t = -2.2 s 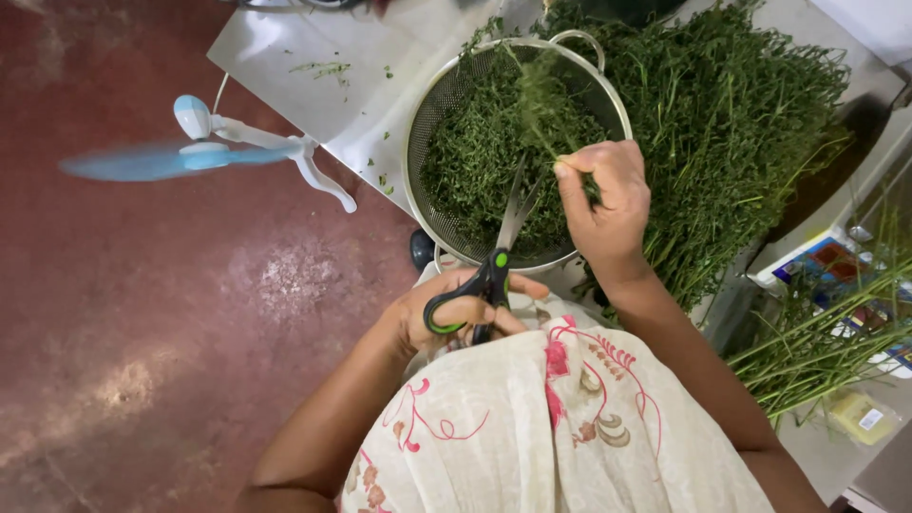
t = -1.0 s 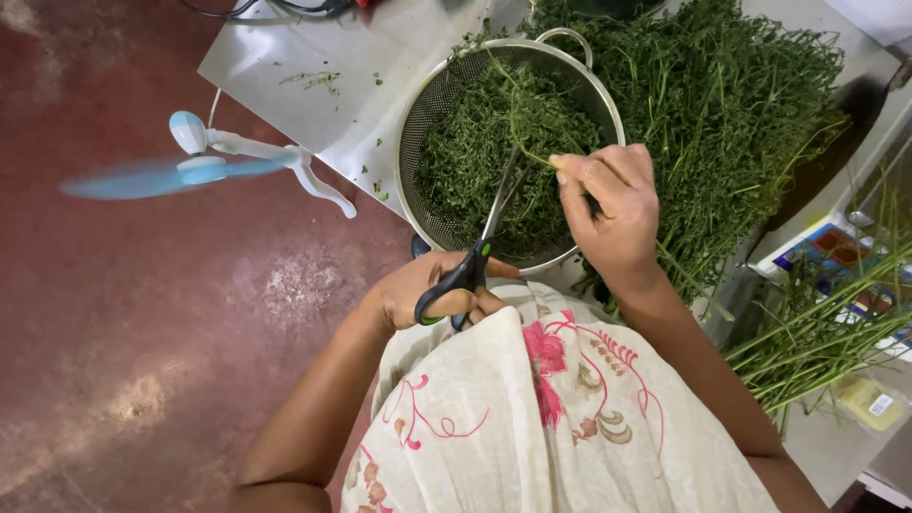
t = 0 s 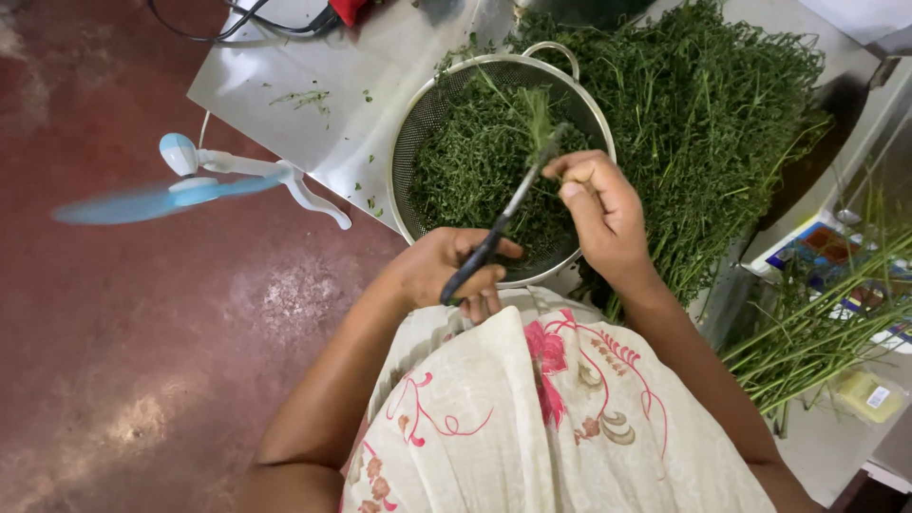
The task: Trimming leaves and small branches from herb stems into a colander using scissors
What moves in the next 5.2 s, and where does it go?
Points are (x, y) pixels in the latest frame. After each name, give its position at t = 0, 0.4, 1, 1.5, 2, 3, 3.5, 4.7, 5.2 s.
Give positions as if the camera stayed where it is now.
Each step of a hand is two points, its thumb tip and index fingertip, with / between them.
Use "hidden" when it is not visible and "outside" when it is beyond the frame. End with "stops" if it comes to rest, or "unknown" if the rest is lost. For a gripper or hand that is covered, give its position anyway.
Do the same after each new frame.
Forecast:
black and green scissors: (499, 228) (450, 231) (417, 255) (472, 237) (486, 268) (476, 244) (539, 240) (524, 233) (533, 196)
branched herb stem: (564, 168) (580, 170) (628, 160) (632, 168) (634, 163) (643, 162) (631, 182) (665, 212) (651, 238)
left hand: (497, 277)/(518, 255) (464, 281)/(483, 246) (428, 308)/(457, 265) (465, 281)/(513, 271) (474, 321)/(526, 308) (482, 293)/(513, 284) (538, 280)/(575, 278) (530, 285)/(573, 259) (552, 250)/(573, 230)
right hand: (568, 183)/(566, 197) (575, 183)/(589, 173) (635, 177)/(613, 154) (633, 164)/(611, 156) (635, 156)/(622, 156) (649, 170)/(640, 154) (634, 189)/(629, 171) (668, 218)/(667, 200) (656, 244)/(650, 229)

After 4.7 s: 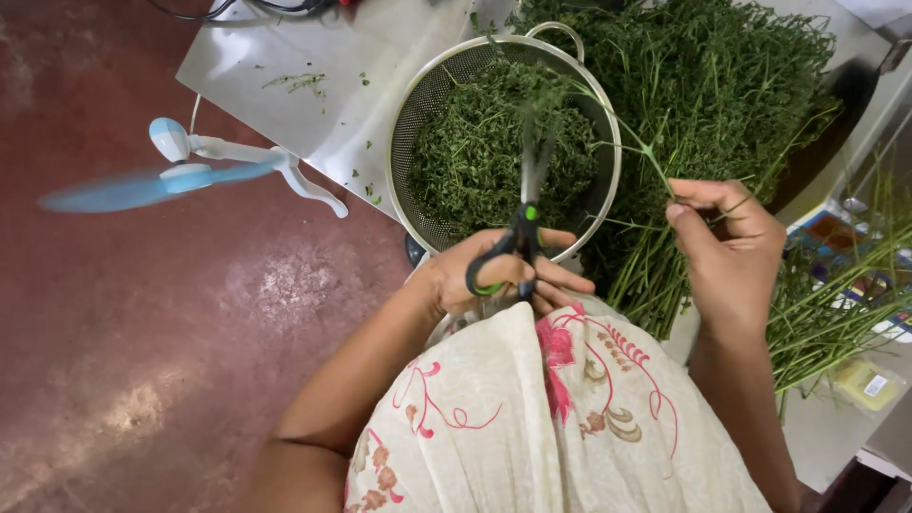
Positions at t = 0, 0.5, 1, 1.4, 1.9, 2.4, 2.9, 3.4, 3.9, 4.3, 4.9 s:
black and green scissors: (527, 218) (537, 180) (486, 211) (496, 216) (519, 216) (457, 210) (422, 230) (436, 207) (405, 181) (459, 174) (543, 198)
branched herb stem: (673, 197) (657, 223) (734, 208) (908, 257) (872, 267) hidden hidden hidden hidden hidden hidden
left hand: (534, 271)/(577, 245) (556, 236)/(577, 216) (513, 242)/(530, 225) (515, 265)/(532, 242) (536, 267)/(548, 241) (486, 257)/(500, 230) (455, 275)/(468, 243) (465, 253)/(478, 220) (444, 230)/(453, 191) (492, 227)/(500, 191) (566, 256)/(572, 218)
right hand: (676, 204)/(676, 185) (663, 230)/(657, 214) (736, 228)/(745, 210) (873, 268)/(904, 260) (859, 301)/outside (637, 174)/(637, 145) (527, 196)/(501, 188) (516, 193)/(500, 119) (540, 175)/(525, 123) (660, 198)/(661, 190) (702, 256)/(702, 253)

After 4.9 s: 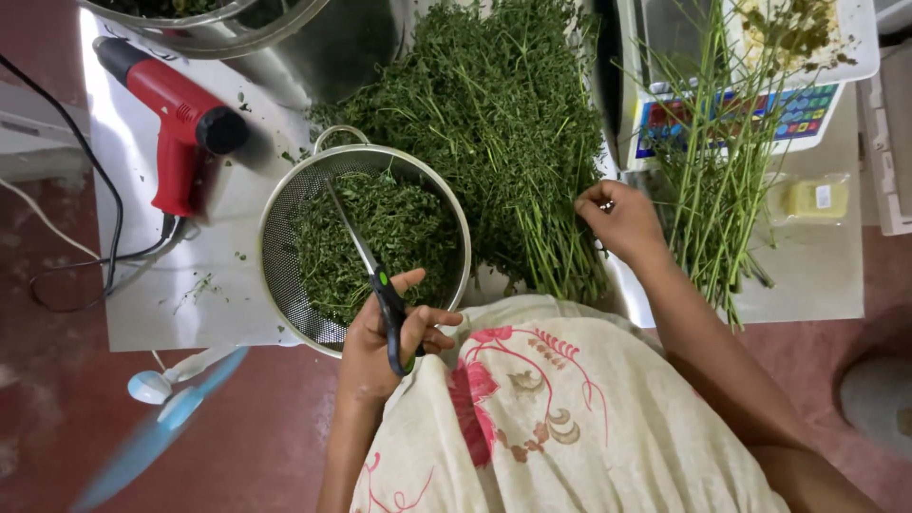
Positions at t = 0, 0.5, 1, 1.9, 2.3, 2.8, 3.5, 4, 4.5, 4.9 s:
black and green scissors: (380, 281) (368, 296) (364, 296) (365, 354) (366, 333) (366, 322) (367, 309) (384, 300) (376, 314) (357, 303)
thin herb stem: (587, 192) (605, 200) (702, 197) (348, 202) (331, 253) (362, 233) (361, 228) (369, 245) (390, 214) (406, 217)
left hand: (426, 312)/(421, 274) (414, 324)/(408, 285) (407, 328)/(404, 288) (385, 412)/(440, 344) (402, 384)/(432, 320) (401, 374)/(430, 306) (387, 358)/(437, 309) (411, 336)/(438, 307) (403, 362)/(426, 299) (393, 343)/(410, 285)
right hand: (581, 205)/(582, 201) (605, 210)/(601, 205) (711, 215)/(699, 216) (362, 225)/(351, 213) (350, 263)/(340, 260) (382, 251)/(376, 246) (392, 251)/(387, 250) (391, 267)/(390, 268) (403, 222)/(410, 237) (422, 215)/(432, 239)

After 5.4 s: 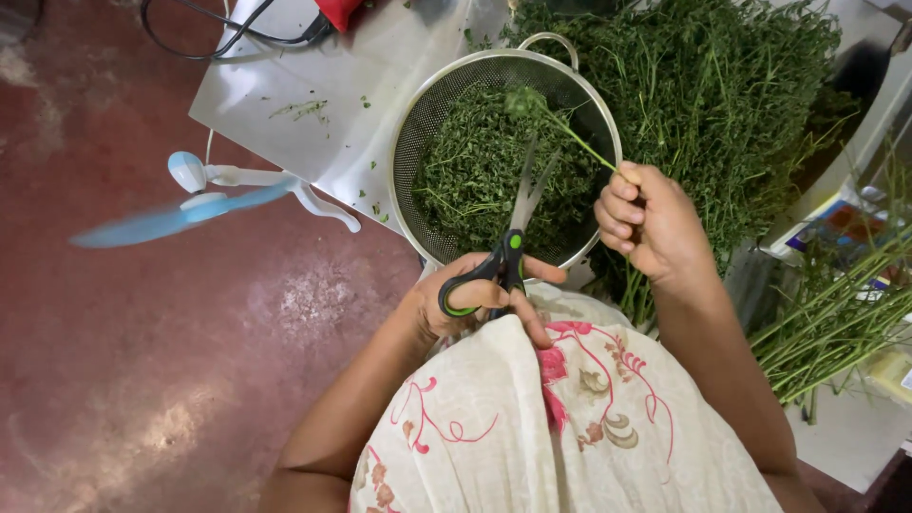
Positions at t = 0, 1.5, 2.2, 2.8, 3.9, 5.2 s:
black and green scissors: (513, 242) (515, 238) (504, 209) (564, 182) (517, 213) (479, 224)
thin herb stem: (598, 157) (630, 167) (634, 215) outside hidden hidden
long leafy herb stem: hidden hidden hidden hidden (868, 214) (577, 72)
left hand: (506, 301)/(558, 275) (517, 297)/(560, 261) (518, 256)/(541, 238) (581, 239)/(592, 218) (545, 265)/(557, 232) (517, 277)/(525, 226)
right hand: (621, 164)/(632, 198) (659, 170)/(671, 205) (659, 222)/(660, 241) outside (831, 282)/(826, 277) (638, 189)/(646, 162)

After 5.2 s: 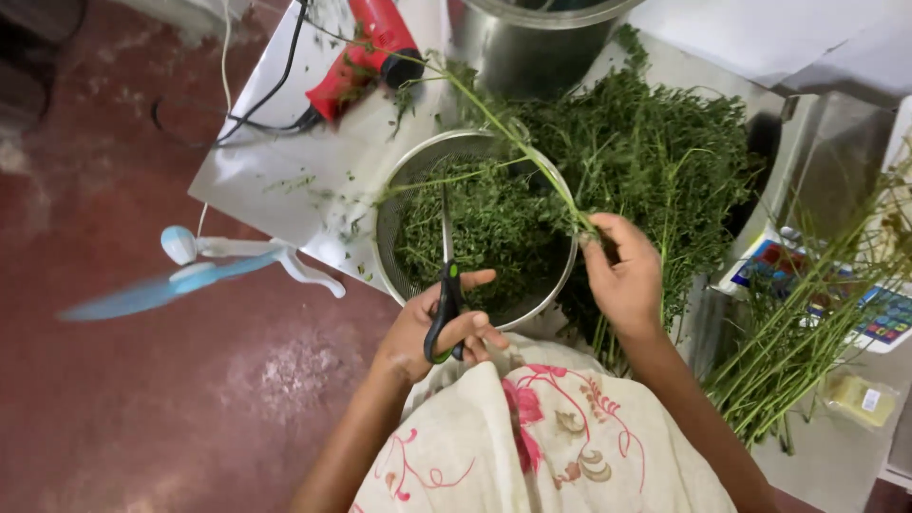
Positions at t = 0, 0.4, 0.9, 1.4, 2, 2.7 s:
black and green scissors: (450, 274) (480, 286) (511, 308) (485, 306) (465, 284) (496, 296)
long leafy herb stem: (524, 145) (586, 130) (540, 150) (550, 146) (541, 144) (529, 157)
left hand: (486, 318)/(491, 274) (513, 348)/(525, 296) (525, 369)/(554, 334) (485, 360)/(529, 323) (460, 312)/(515, 306) (506, 339)/(530, 334)
right hand: (586, 237)/(589, 215) (596, 220)/(593, 214) (568, 220)/(576, 211) (564, 212)/(571, 203) (561, 210)/(565, 200) (552, 214)/(557, 210)

